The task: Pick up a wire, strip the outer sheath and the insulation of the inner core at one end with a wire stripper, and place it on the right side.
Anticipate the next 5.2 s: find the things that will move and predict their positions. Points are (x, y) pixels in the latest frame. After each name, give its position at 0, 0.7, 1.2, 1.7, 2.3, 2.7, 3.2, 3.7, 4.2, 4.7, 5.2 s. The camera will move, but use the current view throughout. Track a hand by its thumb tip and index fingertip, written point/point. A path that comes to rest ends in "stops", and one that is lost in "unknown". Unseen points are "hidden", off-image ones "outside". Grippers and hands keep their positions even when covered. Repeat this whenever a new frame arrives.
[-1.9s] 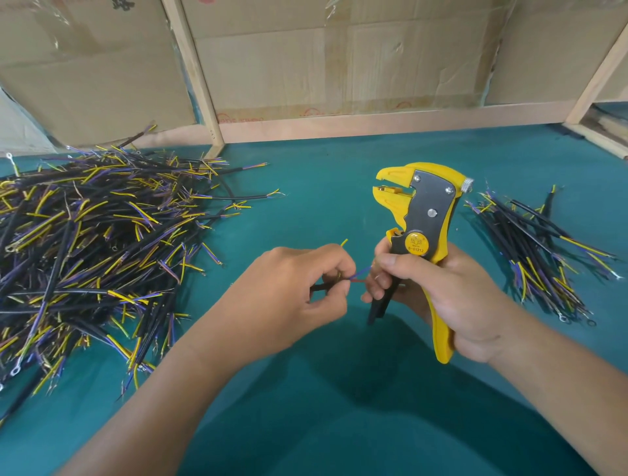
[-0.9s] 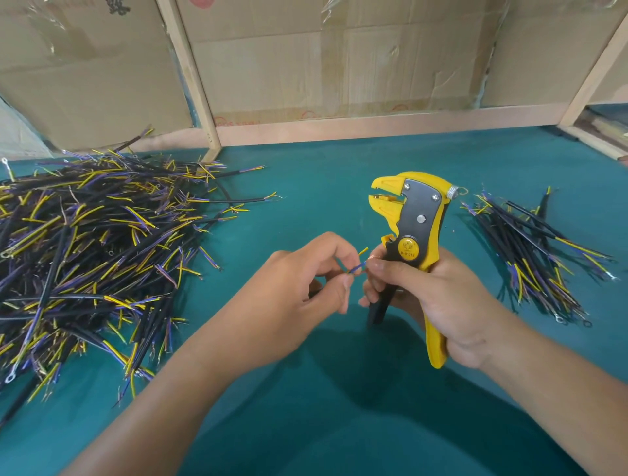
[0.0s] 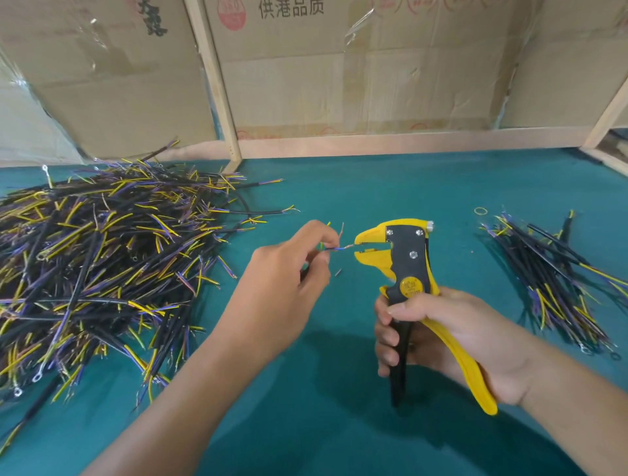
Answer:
yellow and black wire stripper: (411, 285) (406, 296) (413, 294) (417, 294) (419, 292) (419, 284) (425, 276) (445, 257) (426, 278) (424, 290) (419, 297)
black sheathed wire with coloured cores: (308, 260) (318, 269) (318, 274) (314, 273) (314, 263) (313, 266) (304, 262) (281, 246) (298, 259) (299, 256) (303, 264)
left hand: (321, 258)/(334, 256) (330, 263)/(337, 259) (334, 265)/(345, 264) (339, 262)/(346, 261) (336, 259)/(342, 259) (333, 263)/(339, 262) (330, 256)/(334, 261) (301, 239)/(303, 243) (328, 251)/(328, 247) (327, 247)/(328, 248) (333, 250)/(335, 251)
right hand: (382, 317)/(384, 324) (376, 330)/(381, 339) (373, 319)/(387, 343) (376, 311)/(396, 344) (379, 308)/(402, 345) (380, 294)/(411, 335) (405, 288)/(419, 333) (407, 275)/(410, 295) (397, 297)/(392, 318) (397, 316)/(395, 335) (392, 323)/(392, 343)

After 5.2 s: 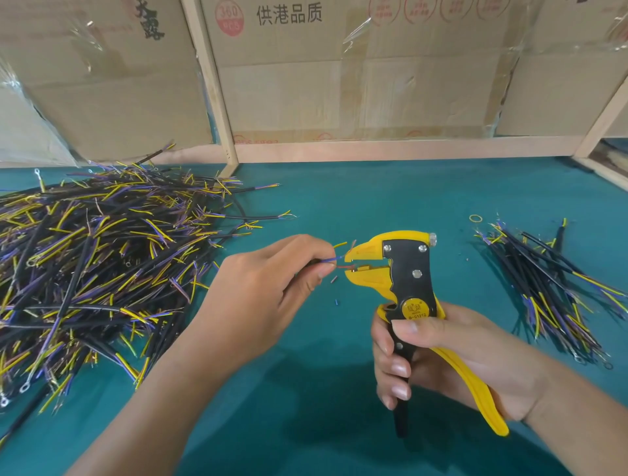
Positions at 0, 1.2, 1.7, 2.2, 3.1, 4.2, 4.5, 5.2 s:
yellow and black wire stripper: (415, 307) (418, 308) (423, 305) (427, 287) (425, 281) (431, 282) (435, 280) (438, 272)
black sheathed wire with coloured cores: (299, 273) (300, 273) (300, 273) (302, 269) (320, 297) (334, 309) (331, 309) (311, 286)
left hand: (329, 259)/(331, 260) (331, 261)/(331, 262) (331, 263)/(330, 262) (328, 264)/(327, 268) (352, 288)/(373, 282) (371, 302)/(368, 309) (372, 298)/(370, 308) (346, 275)/(347, 284)
right hand: (388, 334)/(387, 353) (383, 324)/(395, 365) (392, 313)/(406, 360) (407, 297)/(417, 343) (387, 304)/(371, 307) (389, 297)/(386, 307) (395, 294)/(391, 304) (398, 289)/(392, 300)

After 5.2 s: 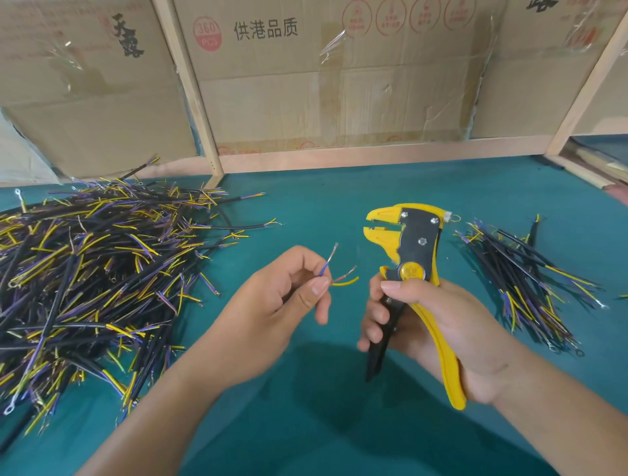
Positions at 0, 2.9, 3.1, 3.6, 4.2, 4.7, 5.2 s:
yellow and black wire stripper: (412, 273) (391, 305) (396, 307) (399, 297) (402, 287) (441, 256) (402, 278)
black sheathed wire with coloured cores: (292, 292) (283, 282) (282, 282) (282, 277) (275, 278) (232, 255) (253, 268)
left hand: (325, 280)/(327, 289) (316, 266)/(320, 277) (316, 266)/(321, 278) (310, 265)/(320, 275) (303, 265)/(306, 268) (261, 242)/(264, 243) (281, 261)/(278, 262)
right hand: (376, 291)/(371, 302) (299, 224)/(314, 275) (353, 318)/(369, 355) (358, 316)/(393, 352) (375, 301)/(401, 340) (407, 269)/(415, 293) (374, 291)/(369, 313)

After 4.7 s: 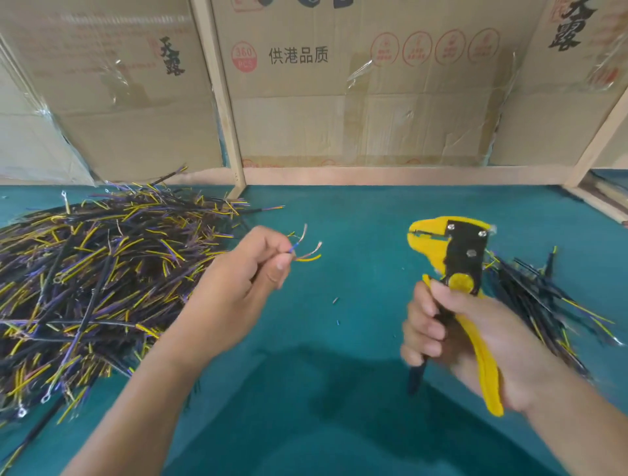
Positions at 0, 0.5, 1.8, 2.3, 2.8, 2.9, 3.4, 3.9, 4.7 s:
yellow and black wire stripper: (461, 285) (422, 302) (386, 332) (379, 291) (385, 299) (382, 297) (378, 298) (375, 298) (373, 298)
black sheathed wire with coloured cores: (261, 268) (279, 281) hidden hidden hidden hidden hidden hidden hidden
black sheathed wire with coloured cores: (253, 240) (253, 240) (253, 240) (239, 241) (251, 231) (261, 213) (336, 312) (344, 322) (329, 318)
left hand: (288, 258)/(291, 259) (306, 277)/(303, 277) (438, 243)/(436, 229) (210, 242)/(221, 242) (241, 228)/(254, 224) (258, 213)/(263, 209) (346, 319)/(335, 306) (353, 331)/(343, 317) (335, 301)/(331, 314)
right hand: (428, 295)/(433, 317) (394, 313)/(387, 334) (381, 348)/(355, 353) (359, 321)/(330, 308) (363, 326)/(331, 313) (362, 323)/(330, 312) (348, 316)/(328, 317) stops

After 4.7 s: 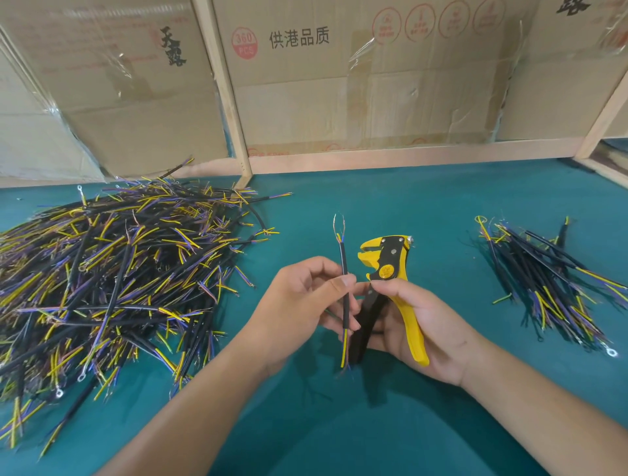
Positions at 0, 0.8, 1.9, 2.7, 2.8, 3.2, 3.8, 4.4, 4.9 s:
yellow and black wire stripper: (387, 273) (385, 274) (398, 282) (389, 293) (389, 294) (395, 289) (439, 250) (407, 278) (402, 285)
black sheathed wire with coloured cores: (345, 292) (322, 277) (279, 259) (285, 269) (285, 268) (287, 269) (273, 261) (290, 270) (288, 270)
left hand: (350, 277)/(346, 289) (323, 266)/(337, 271) (303, 258)/(307, 261) (314, 262)/(315, 271) (312, 262)/(313, 271) (313, 263)/(315, 273) (300, 253)/(299, 263) (313, 265)/(312, 273) (311, 266)/(312, 273)
right hand: (364, 288)/(345, 296) (365, 288)/(345, 295) (381, 311)/(360, 312) (372, 313)/(356, 328) (368, 312)/(355, 328) (366, 303)/(374, 331) (403, 257)/(418, 287) (393, 299)/(379, 318) (388, 301)/(371, 324)

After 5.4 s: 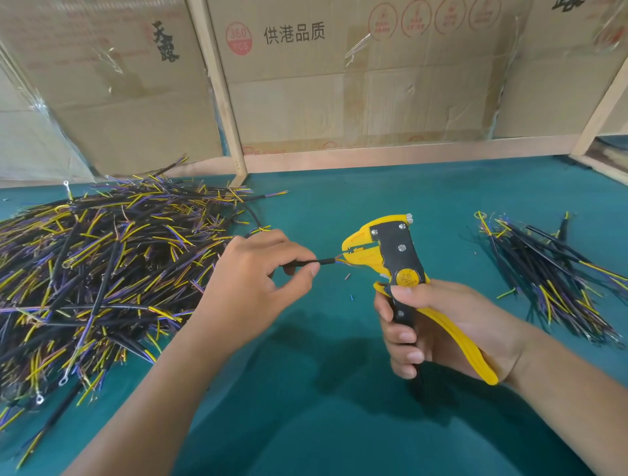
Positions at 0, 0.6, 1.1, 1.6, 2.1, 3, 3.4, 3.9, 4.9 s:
yellow and black wire stripper: (407, 279) (437, 248) (410, 264) (410, 267) (427, 245) (421, 236) (406, 255) stops
black sheathed wire with coloured cores: (290, 265) (284, 262) (312, 285) (313, 281) (311, 262) hidden hidden hidden hidden
left hand: (314, 263)/(314, 270) (306, 259)/(305, 268) (338, 281)/(333, 288) (337, 275)/(331, 282) (318, 259)/(331, 248) (558, 169)/(522, 204) (235, 243)/(229, 236) (214, 240)/(209, 236) (330, 245)/(328, 264)
right hand: (384, 293)/(382, 325) (409, 244)/(403, 277) (384, 281)/(377, 282) (384, 283)/(377, 283) (401, 265)/(387, 260) (400, 258)/(393, 268) (386, 268)/(367, 274) stops

